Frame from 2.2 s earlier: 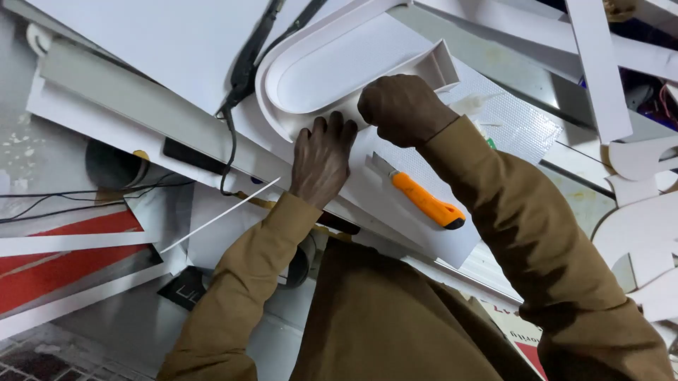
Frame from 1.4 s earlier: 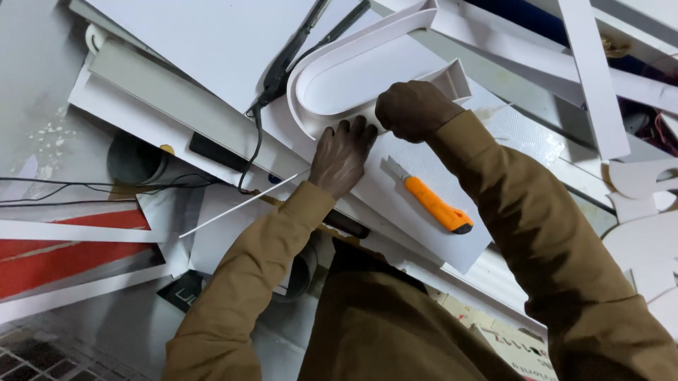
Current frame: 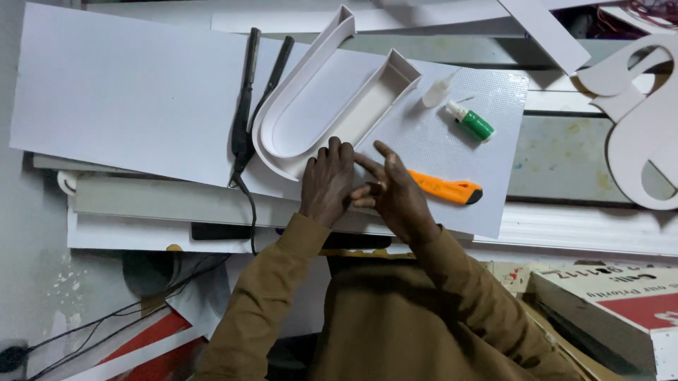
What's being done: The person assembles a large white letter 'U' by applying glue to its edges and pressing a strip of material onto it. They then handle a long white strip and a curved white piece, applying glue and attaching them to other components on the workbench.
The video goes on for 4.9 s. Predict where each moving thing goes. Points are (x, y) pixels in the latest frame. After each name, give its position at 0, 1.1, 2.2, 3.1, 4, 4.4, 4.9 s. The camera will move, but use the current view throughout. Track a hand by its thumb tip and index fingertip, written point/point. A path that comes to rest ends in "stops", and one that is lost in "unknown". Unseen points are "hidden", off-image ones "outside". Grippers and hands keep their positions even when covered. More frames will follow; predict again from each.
white U-shaped channel letter: (343, 114) (337, 114) (337, 106) (327, 98) (329, 100) (329, 101) (324, 98)
orange utility knife: (434, 186) (433, 186) (371, 153) (374, 171) (368, 170) stops
long white plastic strip: hidden (241, 294) (283, 237) (256, 204) (254, 207) (255, 208) (249, 202)
left hand: (347, 173)/(346, 163) (332, 174)/(331, 162) (338, 162)/(330, 157) (318, 145)/(323, 158) (311, 166)/(324, 161) (313, 166)/(324, 161) (322, 147)/(323, 155)
right hand: (391, 156)/(375, 144) (445, 202)/(452, 178) (382, 178)/(387, 161) (386, 195)/(381, 175) stops

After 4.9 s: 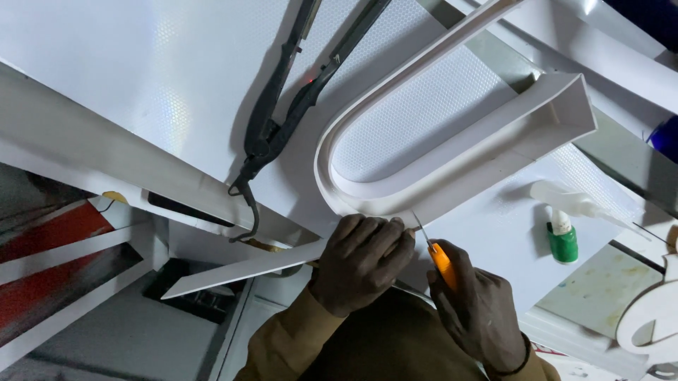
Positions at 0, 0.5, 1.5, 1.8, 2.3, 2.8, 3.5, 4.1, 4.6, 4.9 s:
white U-shaped channel letter: (445, 152) (439, 151) (429, 132) (430, 131) (429, 125) (426, 120) (430, 120) (449, 147) (463, 183) (468, 180)
orange utility knife: (443, 265) (444, 265) (449, 266) (448, 266) (449, 269) (446, 263) (444, 266) (431, 249) (433, 264) (440, 273)
long white plastic strip: (275, 261) (274, 259) (275, 248) (273, 247) (274, 245) (271, 243) (274, 242) (268, 260) (264, 280) (266, 280)
left hand: (410, 227)/(404, 235) (403, 227)/(405, 232) (410, 220)/(403, 226) (411, 222)/(405, 227) (417, 219)/(400, 228) (409, 217)/(405, 224) (422, 219)/(427, 209) (413, 229)/(432, 220) (396, 236)/(433, 231) (394, 231)/(430, 226)
right hand: (433, 278)/(435, 243) (435, 278)/(441, 243) (439, 282)/(446, 248) (438, 279)/(447, 251) (441, 285)/(451, 256) (435, 280)/(445, 253) (429, 292)/(441, 258) (420, 264)/(432, 237) (429, 274)/(425, 240) (434, 268)/(427, 235)

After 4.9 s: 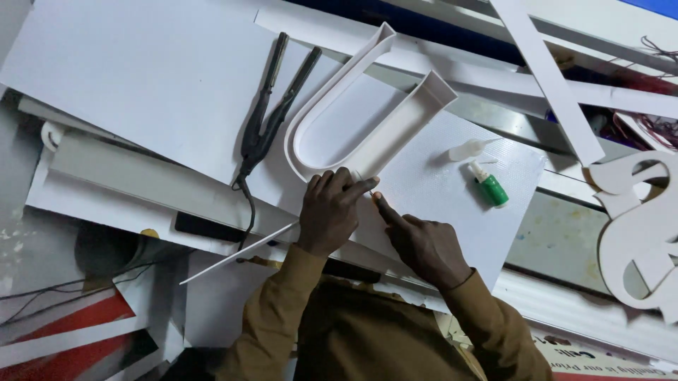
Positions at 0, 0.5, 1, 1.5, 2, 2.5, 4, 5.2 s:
white U-shaped channel letter: (376, 134) (370, 126) (379, 126) (374, 142) (375, 170) (364, 145) (365, 150) (371, 142)
orange utility knife: (377, 200) (382, 200) (427, 235) (451, 232) (455, 237) stops
long white plastic strip: (261, 242) (256, 229) (253, 220) (257, 233) (436, 242) (561, 250) (573, 227) (573, 227)
left hand: (350, 195)/(373, 184) (352, 190)/(376, 176) (347, 186)/(370, 163) (342, 204)/(352, 204) (440, 265)/(430, 265) (349, 198)/(356, 186) (343, 191)/(345, 166) (343, 191)/(351, 170)
right hand: (394, 230)/(378, 199) (399, 229)/(380, 196) (426, 249)/(432, 222) (441, 253)/(463, 219) (410, 270)/(415, 263) (567, 235)/(618, 221) (384, 181)/(369, 167) (482, 198)/(500, 178)

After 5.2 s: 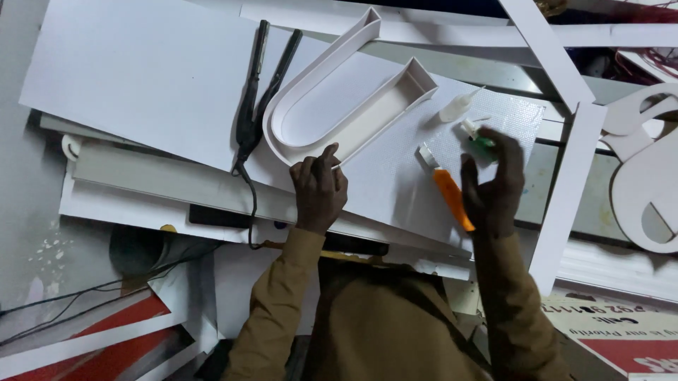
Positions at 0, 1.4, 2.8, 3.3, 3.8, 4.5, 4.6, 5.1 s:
white U-shaped channel letter: (352, 114) (332, 95) (325, 93) (323, 94) (329, 101) (329, 102) (329, 102) (321, 98)
translucent glue bottle: (457, 108) (370, 115) (366, 116) (384, 105) (358, 118) (350, 123) (349, 123) (343, 129)
left hand: (334, 168)/(337, 144) (340, 182)/(332, 161) (340, 185)/(333, 171) (338, 183)/(331, 174) (343, 190)/(337, 182) (341, 195)/(338, 190) (340, 194)/(339, 191) (339, 187)/(333, 184)
right hand: (468, 154)/(481, 131) (353, 115)/(358, 104) (348, 118)/(350, 108) (369, 107)/(372, 91) (337, 116)/(350, 105) (326, 120)/(338, 114) (325, 121)/(339, 114) (320, 131)/(328, 122)

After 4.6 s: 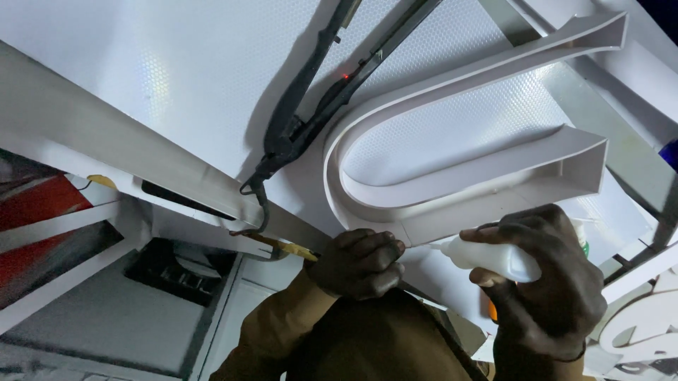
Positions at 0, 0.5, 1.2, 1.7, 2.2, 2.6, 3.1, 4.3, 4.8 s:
white U-shaped channel letter: (461, 175) (462, 174) (455, 177) (458, 198) (479, 206) (466, 231) (465, 215) (458, 193) (463, 198)
translucent glue bottle: (493, 258) (466, 238) (588, 241) (485, 207) (480, 209) stops
small green spray bottle: (583, 243) (583, 243) (583, 243) (583, 243) (583, 243) (538, 277) (454, 277) (499, 251) (499, 251)
left hand: (394, 268)/(397, 270) (397, 261)/(398, 268) (383, 246)/(401, 254) (393, 252)/(411, 254) (405, 257)/(412, 258) (381, 268)/(394, 260) (374, 257)/(384, 253) (398, 246)/(413, 238) (395, 247)/(411, 246)
right hand: (475, 273)/(484, 233) (442, 250)/(448, 216) (561, 254)/(615, 229) (473, 213)/(481, 191) (589, 268)/(620, 263) (521, 297)/(535, 265) (487, 247)/(426, 265) (426, 227)/(428, 228) (424, 231)/(426, 234)

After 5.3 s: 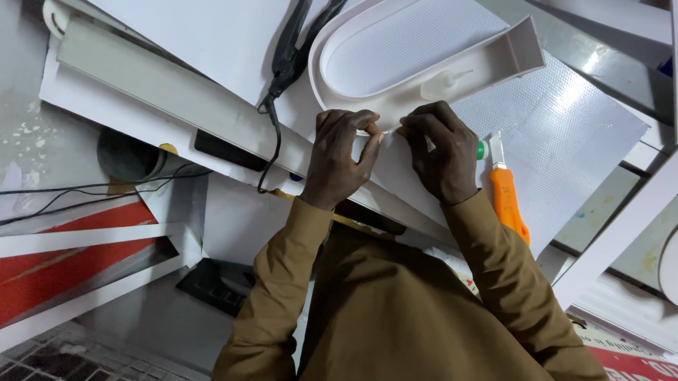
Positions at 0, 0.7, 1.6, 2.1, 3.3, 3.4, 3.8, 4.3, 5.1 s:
left hand: (377, 132)/(379, 116) (378, 130)/(384, 126) (376, 136)/(382, 120) (378, 133)/(387, 118) (382, 135)/(388, 126) (380, 134)/(389, 126) (378, 132)/(391, 130) (380, 132)/(384, 135) (380, 132)/(384, 128)

